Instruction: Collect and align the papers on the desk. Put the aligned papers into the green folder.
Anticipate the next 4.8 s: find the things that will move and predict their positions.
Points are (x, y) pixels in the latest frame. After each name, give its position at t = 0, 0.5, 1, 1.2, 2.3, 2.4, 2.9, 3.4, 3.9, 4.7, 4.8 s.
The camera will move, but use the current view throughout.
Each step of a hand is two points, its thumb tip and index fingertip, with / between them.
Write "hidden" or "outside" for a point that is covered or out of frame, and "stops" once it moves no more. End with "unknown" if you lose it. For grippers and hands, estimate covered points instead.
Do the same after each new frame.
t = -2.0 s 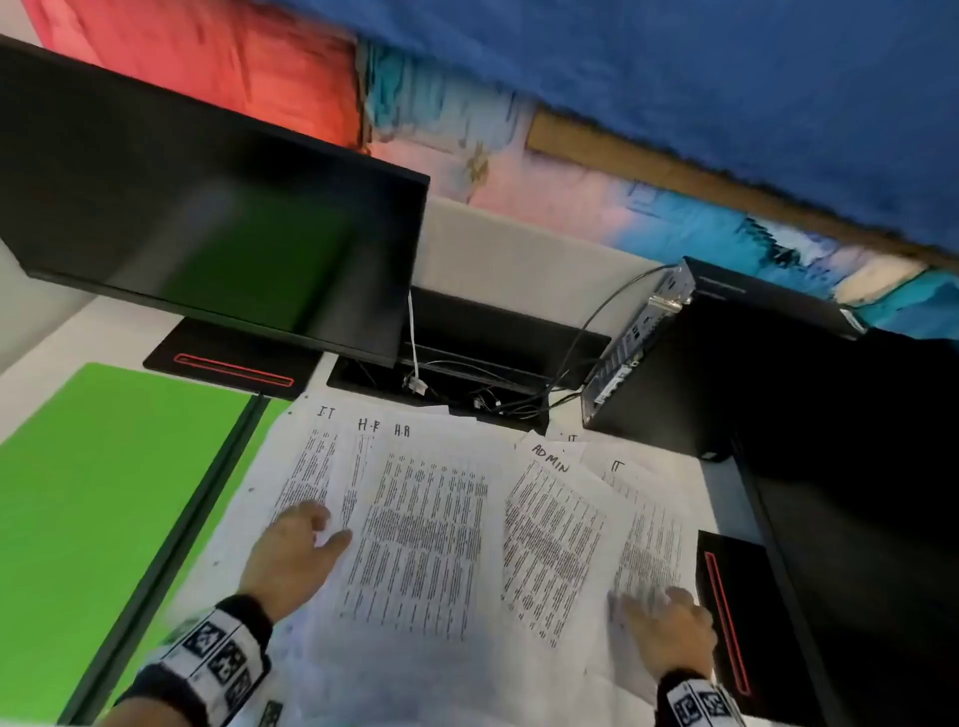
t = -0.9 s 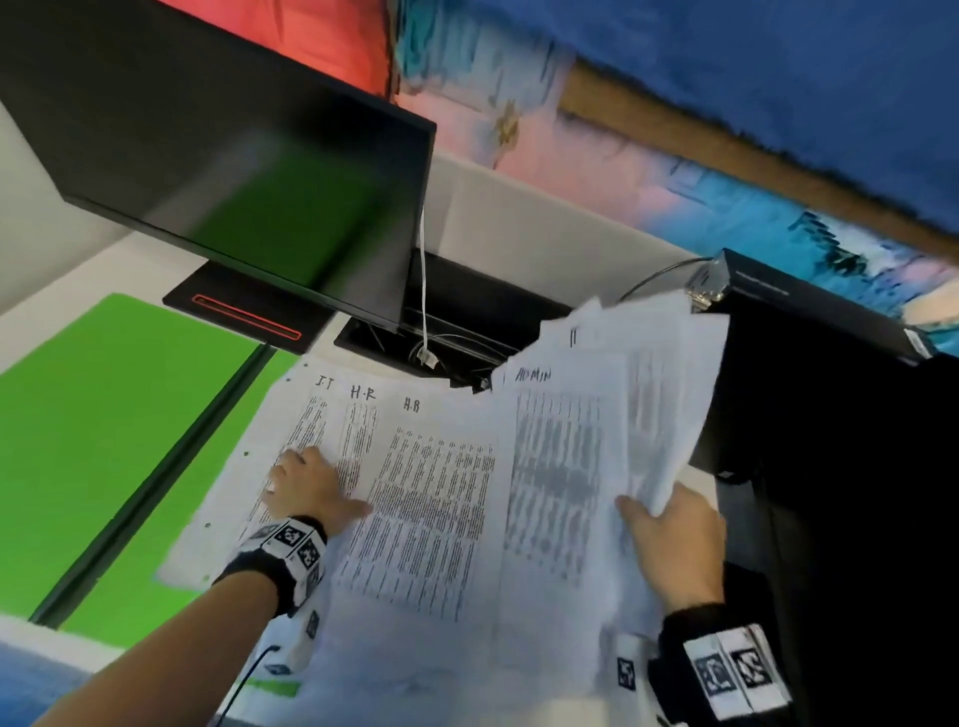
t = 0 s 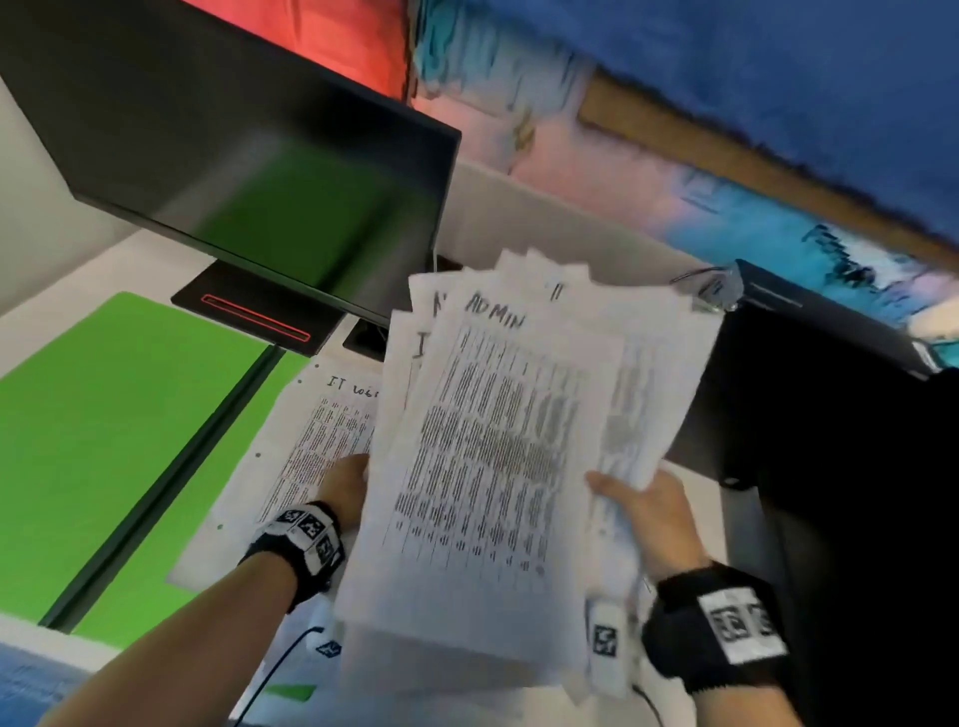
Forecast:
stack of printed white papers: (502, 457) (517, 495) (569, 367) (579, 322) (533, 399) (518, 380) (511, 369) (445, 447) (417, 407) (355, 515) (354, 519)
left hand: (388, 476)/(390, 489) (468, 487)/(458, 471) (503, 417)/(504, 370) (502, 412)/(513, 334) (516, 342)/(515, 316) (479, 316)/(478, 285) (354, 355)/(350, 333) (367, 425)/(348, 392) (383, 358)/(380, 332) (313, 476)/(290, 466) (305, 486)/(288, 471)
right hand: (592, 491)/(594, 474) (557, 533)/(575, 531) (587, 427)/(591, 395) (599, 411)/(595, 376) (550, 411)/(573, 377) (576, 419)/(611, 385) (615, 413)/(615, 388) (552, 487)/(563, 438) (476, 402)/(477, 389) (386, 484)/(407, 487) (437, 481)/(469, 482)

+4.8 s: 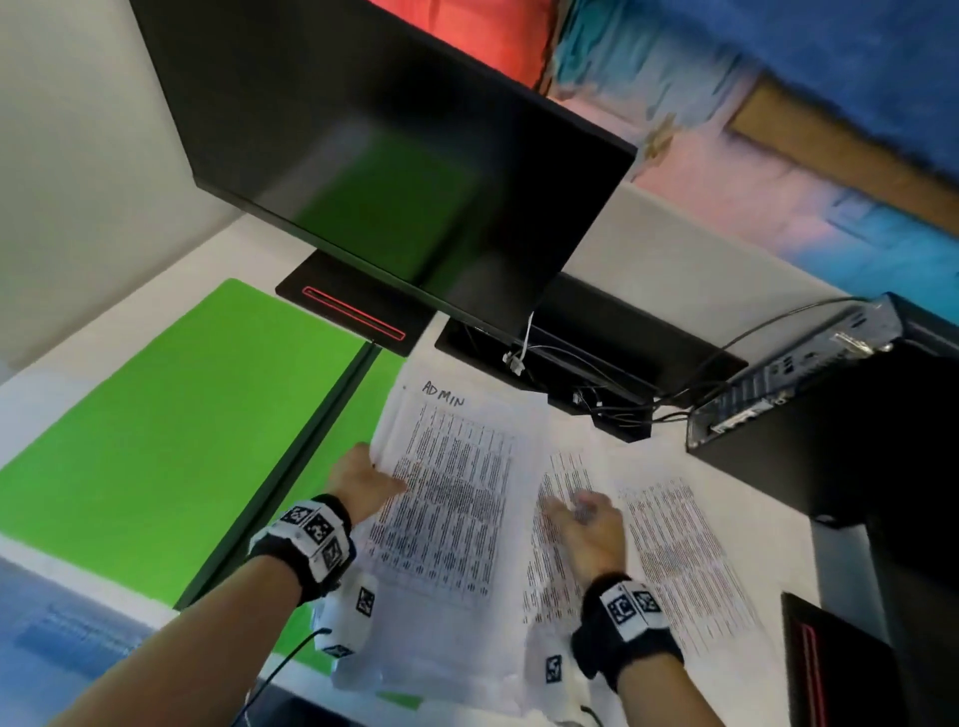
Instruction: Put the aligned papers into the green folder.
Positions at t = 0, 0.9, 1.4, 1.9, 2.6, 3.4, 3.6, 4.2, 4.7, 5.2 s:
stack of printed white papers: (447, 525) (496, 528) (528, 550) (535, 543) (539, 583) (655, 434) (628, 453) (652, 347) (652, 395) (576, 438)
left hand: (405, 489)/(386, 472) (429, 495)/(410, 481) (442, 510)/(421, 498) (458, 511)/(433, 491) (520, 527)/(484, 501) (603, 411)/(567, 338) (601, 407)/(574, 351) (502, 345)/(505, 311) (513, 414)/(504, 378) (521, 428)/(483, 390)
right hand: (539, 498)/(565, 499) (684, 573)/(727, 558) (654, 582)/(678, 567) (776, 522)/(771, 506) (590, 558)/(592, 543) (724, 464)/(743, 430) (670, 483)/(679, 447) (708, 480)/(712, 457) (760, 468)/(763, 475) (656, 510)/(674, 474)

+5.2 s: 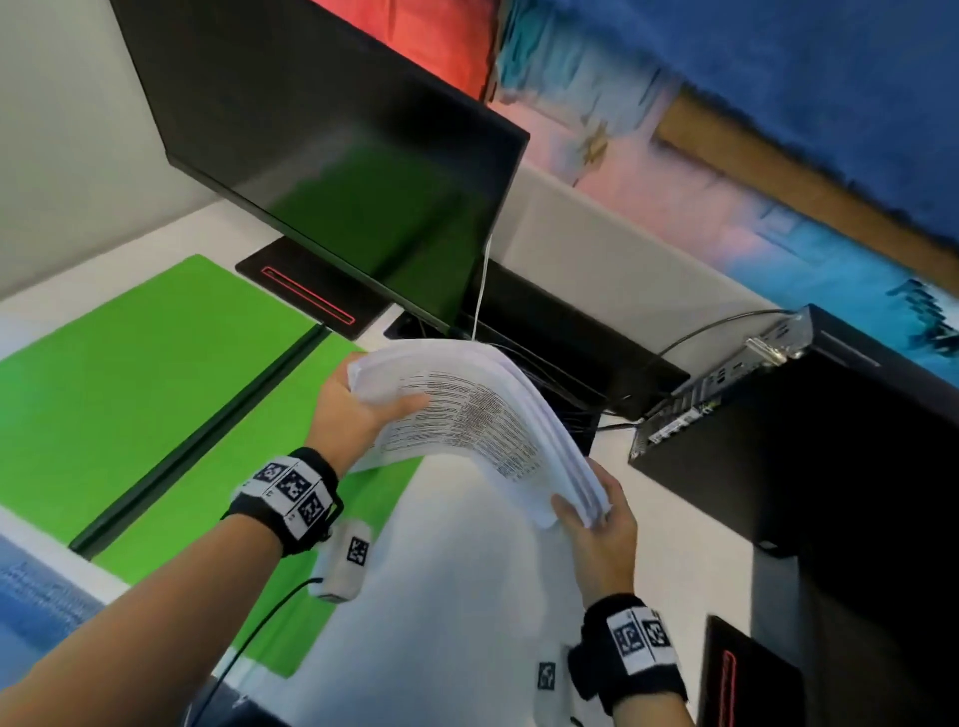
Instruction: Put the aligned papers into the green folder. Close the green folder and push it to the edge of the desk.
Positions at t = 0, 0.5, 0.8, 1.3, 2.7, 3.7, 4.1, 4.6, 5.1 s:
stack of printed white papers: (479, 420) (500, 445) (512, 426) (509, 430) (518, 417) (312, 365) (315, 478) stops
green folder with black spine: (187, 435) (187, 435) (187, 435) (187, 435) (187, 435) (187, 435) (187, 435) (194, 431) (124, 408)
left hand: (421, 401)/(394, 365) (421, 407)/(405, 361) (429, 393)/(425, 364) (437, 410)/(432, 374) (439, 360)/(438, 367) (221, 351)/(243, 358) (75, 369)/(29, 347) (44, 367)/outside outside
right hand: (553, 500)/(578, 466) (580, 515)/(599, 477) (582, 471)/(594, 465) (585, 501)/(599, 468) (604, 447)/(677, 392) (377, 387)/(387, 356) (359, 490)/(388, 485) (356, 480)/(384, 492) (398, 500)/(384, 531)

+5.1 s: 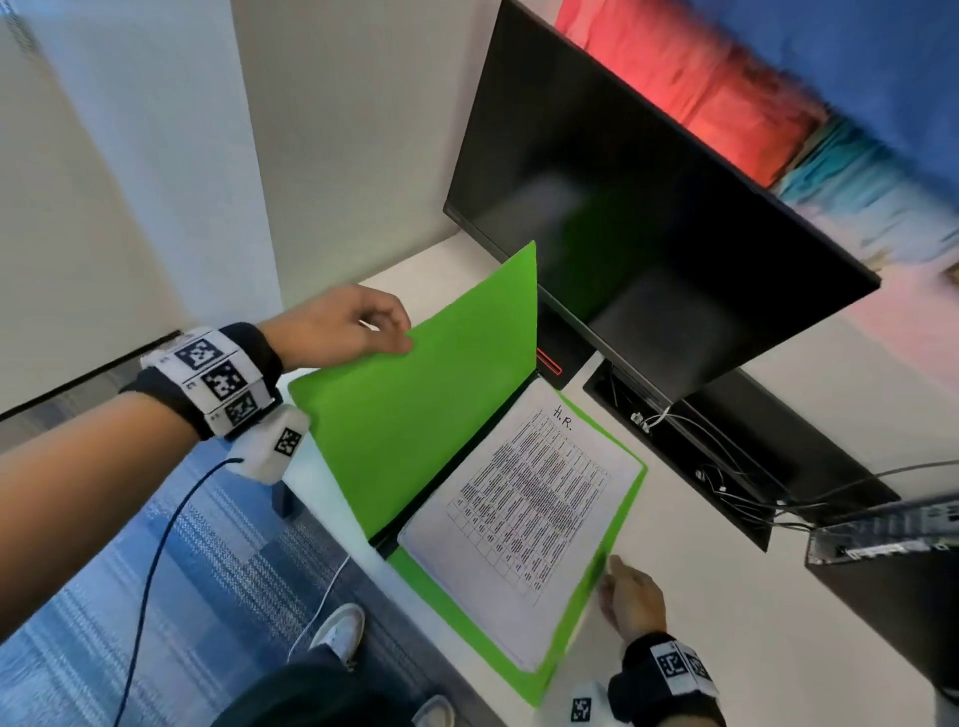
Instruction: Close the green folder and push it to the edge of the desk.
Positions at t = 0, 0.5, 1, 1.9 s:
green folder with black spine: (457, 442) (524, 519) (480, 475) (352, 356)
left hand: (412, 347)/(401, 346) (623, 605)/(568, 538) (551, 590)/(531, 513) (398, 433)/(391, 376)
right hand: (609, 559)/(598, 587) (662, 641)/(657, 643) (656, 659)/(650, 663) (624, 531)/(620, 532)

